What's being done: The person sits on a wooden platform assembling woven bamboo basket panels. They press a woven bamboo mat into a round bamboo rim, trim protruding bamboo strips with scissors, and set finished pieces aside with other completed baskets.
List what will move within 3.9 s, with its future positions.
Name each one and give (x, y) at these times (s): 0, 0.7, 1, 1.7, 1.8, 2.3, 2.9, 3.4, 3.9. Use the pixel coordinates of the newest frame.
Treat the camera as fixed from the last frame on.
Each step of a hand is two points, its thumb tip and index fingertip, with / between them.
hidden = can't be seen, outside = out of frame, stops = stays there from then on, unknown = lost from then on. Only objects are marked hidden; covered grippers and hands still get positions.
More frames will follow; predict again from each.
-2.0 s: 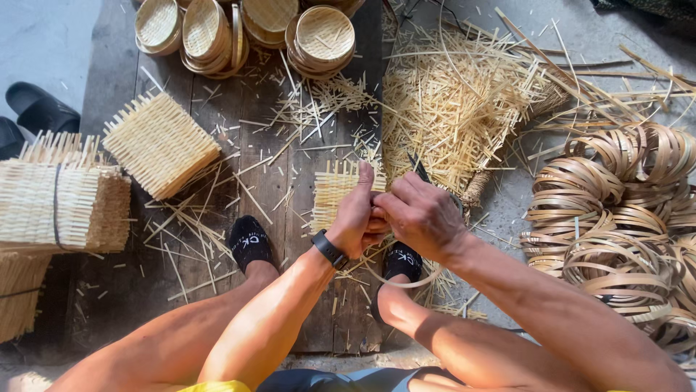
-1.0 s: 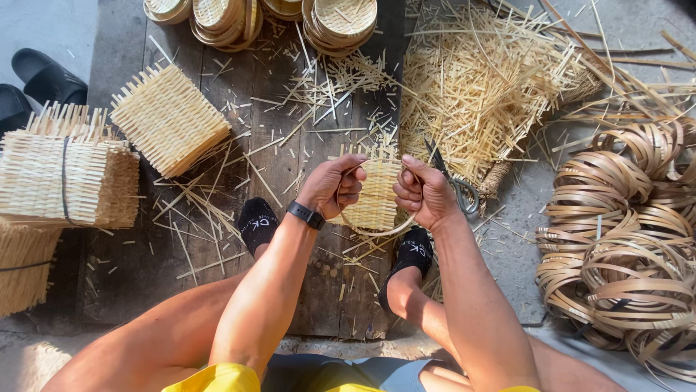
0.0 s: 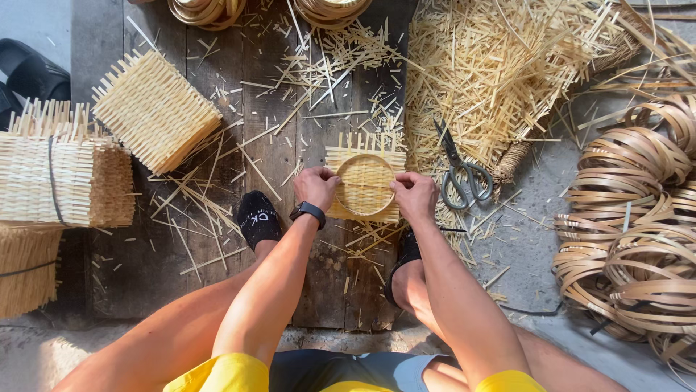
woven bamboo mat: (364, 182) (364, 182) (364, 182) (364, 182) (364, 182) (371, 177) (369, 171) (386, 169) (384, 175)
bamboo rim strip: (364, 184) (363, 185) (365, 186) (365, 187) (364, 186) (370, 187) (367, 186) (379, 166) (371, 179)
left hand: (337, 176)/(334, 175) (337, 180)/(332, 172) (338, 180)/(332, 174) (338, 178)/(334, 174) (333, 170)/(336, 166) (371, 158)/(369, 155) (369, 147)/(366, 156) (375, 167)/(376, 156) (374, 196)/(348, 168)
right hand: (393, 185)/(397, 179) (393, 178)/(395, 174) (393, 179)/(395, 176) (392, 180)/(396, 177) (389, 180)/(389, 191) (354, 210)/(352, 226) (381, 163)/(385, 172) (527, 153)/(542, 153) (454, 193)/(476, 173)

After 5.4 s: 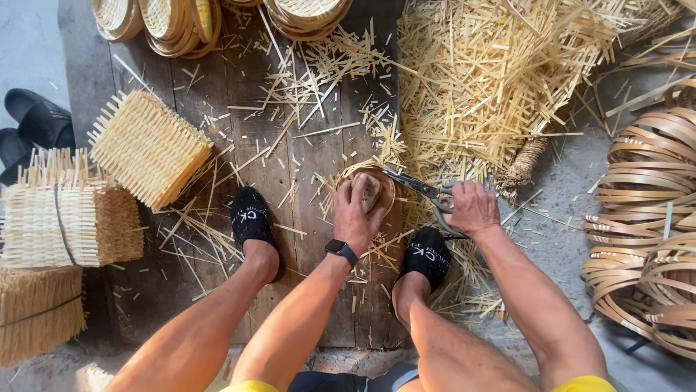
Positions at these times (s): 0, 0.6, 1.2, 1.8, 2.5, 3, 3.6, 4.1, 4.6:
large metal scissors: (427, 192) (418, 189) (435, 186) (428, 186) (429, 186) (433, 185) (452, 181) (477, 220) (473, 135)
pile of bamboo offcuts: (484, 78) (484, 78) (484, 78) (484, 78) (484, 78) (484, 78) (484, 78) (484, 78) (533, 49)
left hand: (378, 212)/(363, 175) (363, 209)/(382, 181) (380, 210)/(383, 188) (382, 205)/(363, 165) (363, 211)/(383, 179) (365, 212)/(387, 192) (361, 209)/(384, 197) (379, 205)/(356, 168) (346, 162)/(328, 149)
right hand: (435, 202)/(456, 191) (428, 203)/(451, 192) (447, 194)/(461, 195) (433, 198)/(455, 190) (446, 191)/(455, 191) (455, 190)/(461, 191) (450, 193)/(472, 199) (471, 238)/(477, 228) (460, 140)/(483, 155)

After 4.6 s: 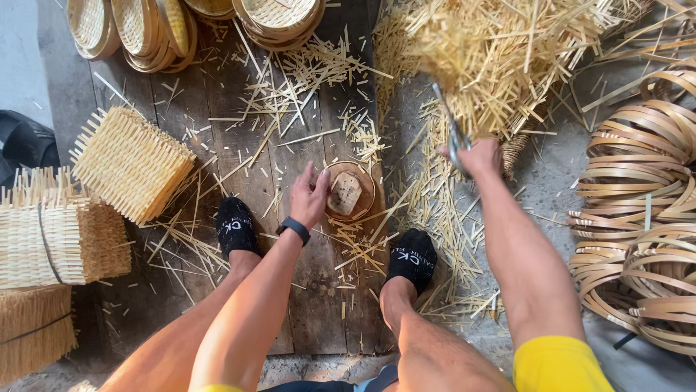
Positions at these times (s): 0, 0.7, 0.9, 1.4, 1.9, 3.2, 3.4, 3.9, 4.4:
woven bamboo mat: hidden hidden hidden hidden (379, 214) outside outside stops
bamboo rim strip: hidden hidden hidden hidden (378, 211) outside outside stops
round wooden mold with block handle: (347, 192) (367, 211) (363, 206) (361, 209) (378, 226) (402, 220) (392, 221) (355, 212) (345, 212)
large metal scissors: (454, 136) (445, 162) stops
pile of bamboo offcuts: (495, 52) (475, 55) stops
left hand: (328, 169)/(311, 156) (358, 179)/(357, 177) (343, 183)/(346, 183) (342, 213)/(352, 216) (365, 209)/(359, 205) outside/(239, 8) (276, 44)/(290, 46) (339, 195)/(334, 187) (158, 190)/(133, 156)
right hand: (440, 141)/(464, 155) (382, 193)/(384, 194) (383, 200)/(380, 204) (378, 208)/(383, 215) (365, 229)/(383, 215) (415, 217)/(412, 204) (405, 217)/(403, 206) (372, 207)/(367, 204) (382, 222)/(378, 230)

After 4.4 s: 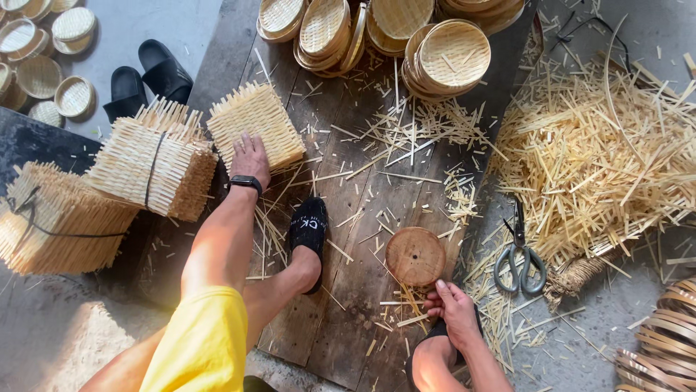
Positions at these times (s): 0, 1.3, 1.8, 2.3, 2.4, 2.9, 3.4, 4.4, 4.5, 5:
woven bamboo mat: (254, 126) (283, 155) (414, 254) (415, 253) (413, 250) (419, 253) stops
bamboo rim strip: hidden hidden hidden hidden hidden hidden hidden (597, 333) (567, 336) (493, 330)
small bundle of bamboo rings: hidden hidden hidden hidden hidden hidden outside (627, 308) (640, 318) (626, 316)
small bundle of bamboo rings: hidden hidden hidden hidden hidden hidden outside (576, 308) (550, 269) (542, 340)
left hand: (258, 162)/(254, 125) (252, 145)/(244, 146) (388, 232)/(381, 226) (387, 238)/(379, 229) (383, 235)/(374, 228) (376, 226)/(353, 203) (365, 219)/(347, 199) (361, 209)/(350, 191) (416, 223)/(418, 211) (476, 271)/(488, 283)
right hand: (440, 279)/(430, 284) (442, 276)/(431, 278) (442, 270)/(444, 258) (436, 260)/(442, 254) (435, 260)/(444, 253) outside outside (595, 322)/(600, 322) (571, 322)/(576, 320) (504, 303)/(517, 287)

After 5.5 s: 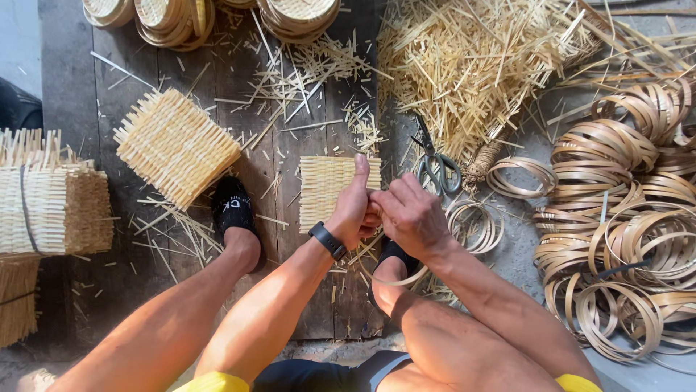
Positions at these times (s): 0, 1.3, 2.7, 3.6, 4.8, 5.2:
woven bamboo mat: (333, 194) (333, 194) (333, 194) (348, 190) (346, 189) (343, 181)
bamboo rim strip: (396, 250) (365, 194) (342, 195) (345, 198) (343, 191) hidden
left hand: (357, 159)/(365, 207) (334, 167)/(331, 160) (317, 188)/(311, 182) (350, 168)/(350, 160) (352, 177)/(349, 160) (337, 225)/(339, 218)
right hand: (379, 206)/(378, 198) (401, 184)/(399, 181) (366, 187)/(370, 181) (338, 220)/(338, 236) (439, 138)/(442, 139) (441, 189)/(448, 181)

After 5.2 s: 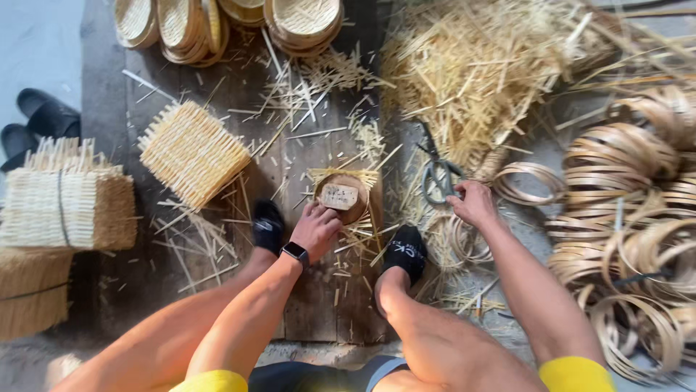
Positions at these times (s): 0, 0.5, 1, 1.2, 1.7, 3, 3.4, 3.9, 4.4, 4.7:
large metal scissors: (437, 168) (432, 182) (408, 217) (400, 216) (406, 207) (403, 192) (400, 191) (404, 191) (405, 194) (399, 193)
left hand: (340, 230)/(341, 223) (364, 208)/(363, 190) (359, 215)/(350, 183) (358, 216)/(350, 185) (363, 210)/(352, 181) (358, 214)/(361, 180) (357, 215)/(369, 191) (362, 215)/(360, 182) (358, 214)/(357, 180) (352, 216)/(363, 184)
right hand: (446, 196)/(453, 189) (430, 207)/(435, 198) (388, 221)/(391, 235) (387, 229)/(392, 244) (415, 218)/(431, 212) (420, 196)/(426, 192) (421, 196)/(426, 192) (424, 194)/(430, 192) (418, 201)/(431, 194) (420, 200)/(425, 193)

